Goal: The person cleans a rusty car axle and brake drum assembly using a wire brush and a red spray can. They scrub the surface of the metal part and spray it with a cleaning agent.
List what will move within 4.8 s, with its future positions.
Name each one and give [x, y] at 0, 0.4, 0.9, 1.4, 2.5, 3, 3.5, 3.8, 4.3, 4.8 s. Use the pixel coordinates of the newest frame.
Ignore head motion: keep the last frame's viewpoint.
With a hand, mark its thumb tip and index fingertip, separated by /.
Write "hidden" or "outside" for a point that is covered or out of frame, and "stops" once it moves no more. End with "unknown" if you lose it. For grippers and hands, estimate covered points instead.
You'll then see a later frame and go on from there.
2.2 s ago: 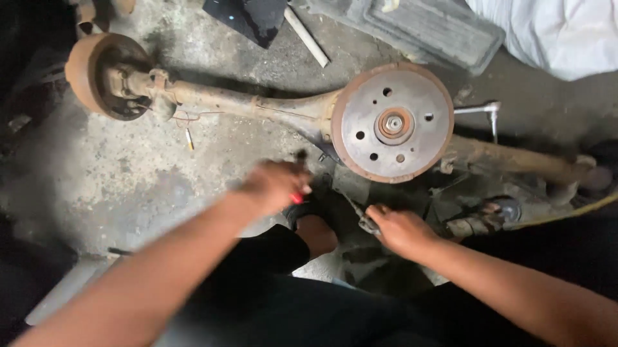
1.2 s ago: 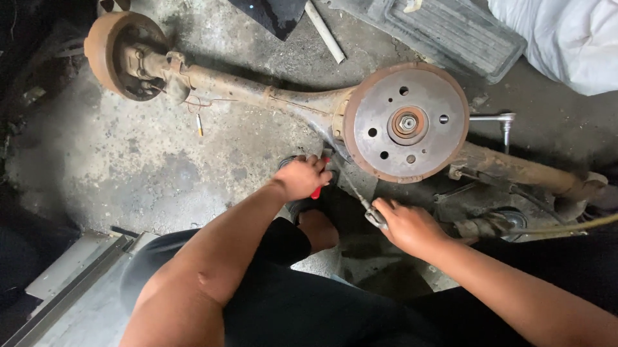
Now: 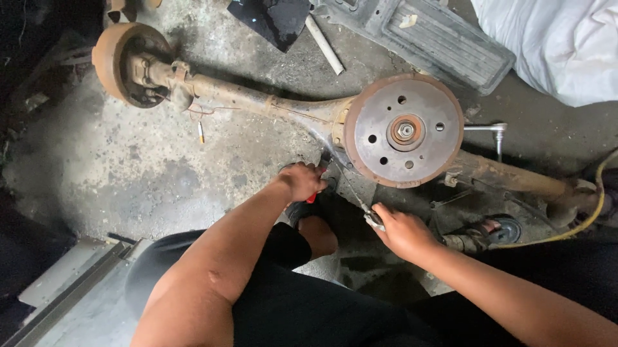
red-handled brush: [318, 177] [316, 177] [318, 176] [301, 179] [278, 145] [262, 143] [256, 139] [247, 131] [251, 129] [237, 125]
metal air blow gun with long nozzle: [369, 213] [369, 214] [371, 213] [367, 217] [368, 224] outside [454, 94] [311, 37] [287, 53] [289, 71]
left hand: [316, 189]/[314, 186] [317, 192]/[317, 185] [319, 192]/[320, 185] [307, 188]/[304, 186] [284, 163]/[286, 146] [272, 156]/[266, 155] [264, 148]/[258, 144] [258, 146]/[255, 140] [265, 137]/[259, 141] [255, 132]/[255, 138]
right hand: [379, 232]/[376, 213] [379, 233]/[376, 214] [378, 229]/[377, 210] [373, 234]/[373, 215] [369, 237]/[367, 219] outside unknown

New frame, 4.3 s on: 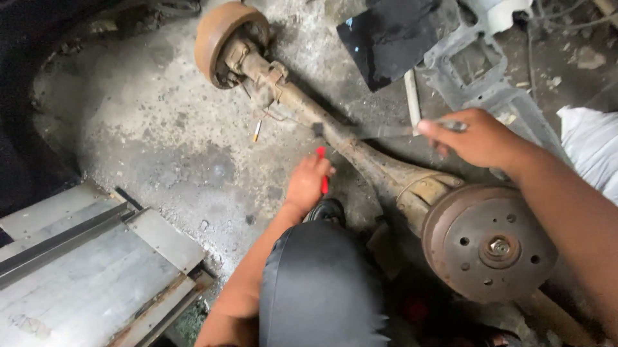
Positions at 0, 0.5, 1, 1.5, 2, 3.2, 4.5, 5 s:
red-handled brush: [322, 159] [312, 150] [343, 166] [355, 184] [459, 310] [497, 277] [490, 307] [503, 292]
metal air blow gun with long nozzle: [425, 128] [410, 140] [471, 128] outside outside outside outside outside
left hand: [333, 173]/[325, 173] [327, 166]/[323, 171] [343, 183]/[346, 179] [348, 211]/[356, 192] [471, 331]/[443, 318] [496, 305]/[496, 296] [502, 342]/[478, 319] [511, 321]/[498, 308]
right hand: [421, 121]/[436, 152] [410, 133]/[440, 160] [457, 134]/[485, 151] outside outside outside outside outside

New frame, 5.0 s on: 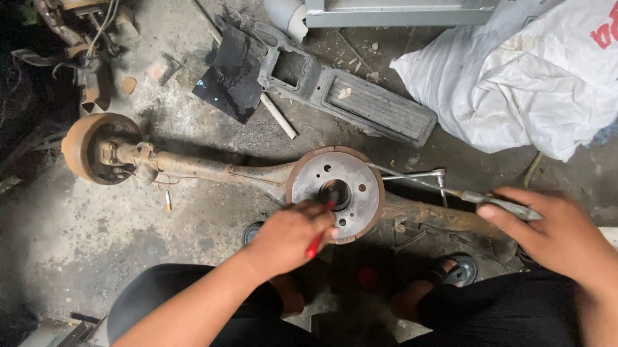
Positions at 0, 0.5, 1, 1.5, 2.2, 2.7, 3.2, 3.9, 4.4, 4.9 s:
red-handled brush: [323, 222] [285, 210] [320, 225] [332, 229] [323, 227] [281, 212] [297, 285] [284, 257] [273, 236] [310, 226]
metal air blow gun with long nozzle: [478, 199] [468, 207] [444, 214] [442, 180] [394, 211] [383, 214] [382, 204] stops
red wire cup brush: [368, 278] [368, 278] [368, 278] [368, 278] [368, 278] [368, 278] [368, 278] [367, 276] [368, 261] [371, 231]
left hand: [334, 239]/[331, 235] [300, 224]/[300, 210] [328, 242]/[326, 235] [320, 254]/[335, 240] [325, 251]/[329, 242] [275, 233]/[289, 210] [300, 304]/[299, 288] [296, 265]/[281, 264] [290, 239]/[298, 233] [316, 236]/[316, 221]
right hand: [487, 215]/[487, 208] [467, 223]/[467, 212] [440, 236]/[442, 212] [443, 196]/[449, 182] [410, 216]/[415, 195] [401, 219]/[405, 195] [376, 262]/[378, 258] [366, 282]/[360, 271] [378, 303]/[359, 275] [366, 250]/[359, 213]

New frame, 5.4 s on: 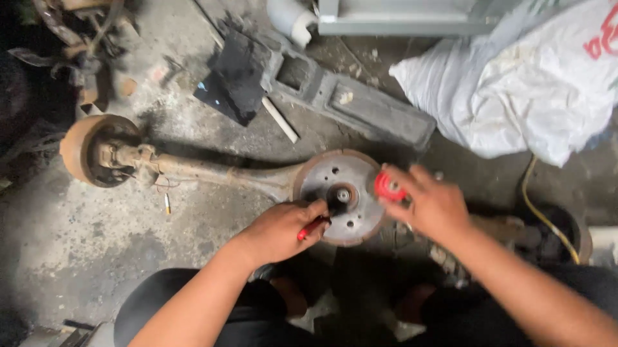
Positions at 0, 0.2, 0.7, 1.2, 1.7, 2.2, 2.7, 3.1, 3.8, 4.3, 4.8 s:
red-handled brush: [319, 222] [319, 222] [299, 219] [300, 221] [297, 224] [299, 219] [310, 209] [312, 203] [302, 201] [309, 208] [313, 215]
red wire cup brush: [390, 186] [366, 221] [352, 195] [365, 161] [355, 190] [358, 225] [369, 202] [364, 220] [395, 185] [365, 214] [373, 187]
left hand: [324, 228]/[326, 216] [324, 228]/[328, 213] [303, 223]/[312, 202] [297, 228]/[305, 207] [294, 228]/[303, 206] [306, 230]/[310, 201] [318, 220]/[321, 203] [320, 210]/[322, 198] [312, 207]/[313, 196] [308, 216]/[309, 200] [319, 221]/[320, 202]
right hand: [377, 220]/[385, 191] [365, 238]/[367, 208] [352, 211]/[353, 178] [350, 189]/[356, 156] [352, 208]/[352, 172] [355, 234]/[366, 201] [366, 223]/[368, 188] [361, 238]/[360, 202] [381, 209]/[389, 174] [362, 232]/[363, 196] [366, 212]/[368, 174]

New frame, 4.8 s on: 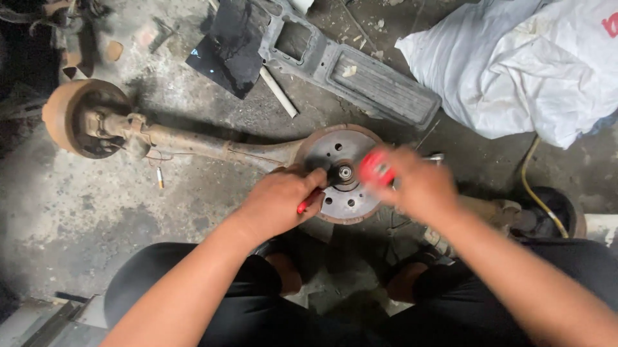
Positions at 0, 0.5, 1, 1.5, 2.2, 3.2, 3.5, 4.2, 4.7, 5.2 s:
red-handled brush: [315, 195] [319, 184] [314, 193] [302, 184] [305, 182] [271, 187] [287, 213] [272, 174] [328, 188] [325, 182]
red wire cup brush: [378, 169] [391, 169] [362, 172] [348, 185] [357, 185] [325, 175] [307, 176] [358, 146] [383, 196] [380, 192]
left hand: [320, 201]/[322, 182] [328, 193]/[330, 180] [321, 198]/[321, 174] [310, 190]/[306, 179] [313, 184]/[312, 173] [273, 189]/[277, 170] [290, 216]/[287, 208] [278, 182]/[283, 164] [337, 184]/[335, 173] [336, 190]/[337, 178]
right hand: [369, 193]/[373, 154] [382, 191]/[390, 155] [355, 193]/[357, 156] [344, 195]/[347, 158] [354, 201]/[354, 164] [325, 191]/[323, 153] [309, 190]/[308, 156] [349, 173]/[354, 137] [376, 216]/[385, 179] [371, 214]/[374, 178]

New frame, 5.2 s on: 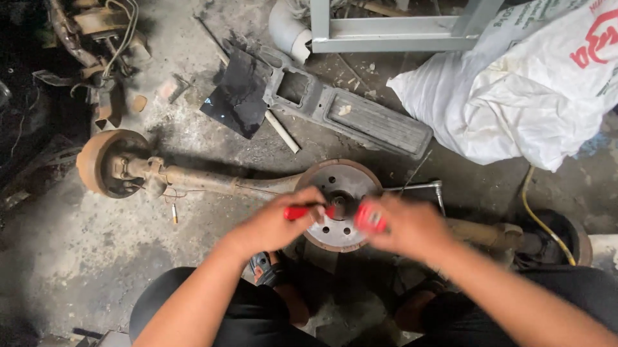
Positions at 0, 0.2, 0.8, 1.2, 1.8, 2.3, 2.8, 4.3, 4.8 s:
red-handled brush: [314, 211] [305, 210] [300, 236] [325, 230] [386, 187] [375, 200] [363, 218] [373, 214] [406, 189]
red wire cup brush: [370, 218] [370, 217] [355, 201] [337, 200] [340, 205] [316, 196] [312, 197] [315, 200] [344, 208]
left hand: [323, 217]/[325, 206] [313, 220]/[315, 208] [306, 249]/[314, 234] [332, 240]/[331, 226] [347, 229]/[344, 193] [319, 215]/[315, 183] [315, 215]/[312, 185] [316, 218]/[316, 191] [344, 224]/[348, 196]
right hand: [363, 239]/[363, 205] [365, 234]/[362, 201] [355, 218]/[346, 188] [351, 215]/[338, 188] [373, 207]/[371, 201] [370, 206]/[360, 195] [356, 219]/[357, 215] [376, 216]/[357, 209] [390, 191]/[383, 181]

